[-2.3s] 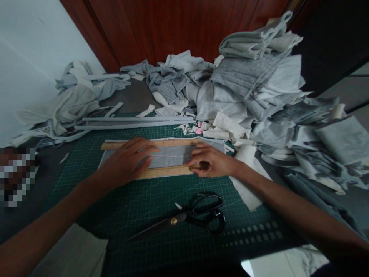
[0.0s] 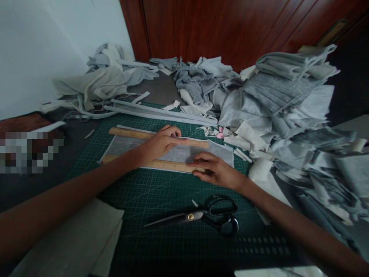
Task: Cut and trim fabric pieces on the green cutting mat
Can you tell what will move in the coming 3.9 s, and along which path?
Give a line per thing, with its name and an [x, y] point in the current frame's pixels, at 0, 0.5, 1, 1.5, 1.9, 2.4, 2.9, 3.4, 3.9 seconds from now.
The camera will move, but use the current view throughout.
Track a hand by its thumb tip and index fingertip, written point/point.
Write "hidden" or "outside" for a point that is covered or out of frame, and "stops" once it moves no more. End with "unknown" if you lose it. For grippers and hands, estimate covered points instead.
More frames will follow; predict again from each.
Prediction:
grey rectangular fabric piece: [167, 155] [152, 155] stops
wooden ruler: [159, 138] [139, 139] [139, 139] [145, 140] [144, 136] stops
wooden ruler: [155, 164] [127, 166] [137, 167] stops
left hand: [180, 141]/[189, 144] [159, 142]/[168, 143] [160, 145]/[170, 143] [161, 148]/[175, 140] [160, 142]/[170, 138] [161, 140]/[166, 138] [162, 139]/[166, 139] [160, 140]/[166, 139] [157, 143]/[167, 140]
right hand: [194, 176]/[186, 168] [175, 173]/[165, 167] [186, 145]/[183, 142] [191, 146]/[191, 144] [190, 146]/[190, 144] [190, 144]/[189, 142] [190, 144]/[189, 141] [196, 156]/[191, 148] [231, 231]/[215, 213]

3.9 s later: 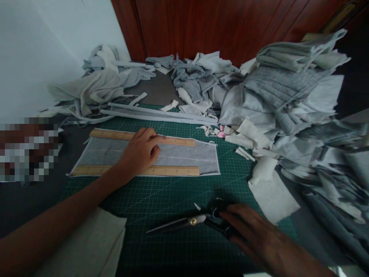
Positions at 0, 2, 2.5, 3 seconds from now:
black tailor's scissors: [197, 221] [255, 166] [252, 164] [249, 163]
right hand: [235, 233]/[218, 215] [288, 175]/[281, 181] unknown

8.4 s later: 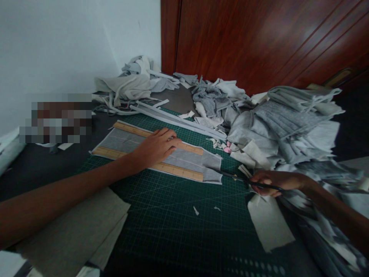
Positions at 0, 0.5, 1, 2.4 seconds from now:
right hand: [264, 189]/[265, 195] [266, 185]/[265, 195] [261, 193]/[263, 195] [257, 193]/[261, 194]

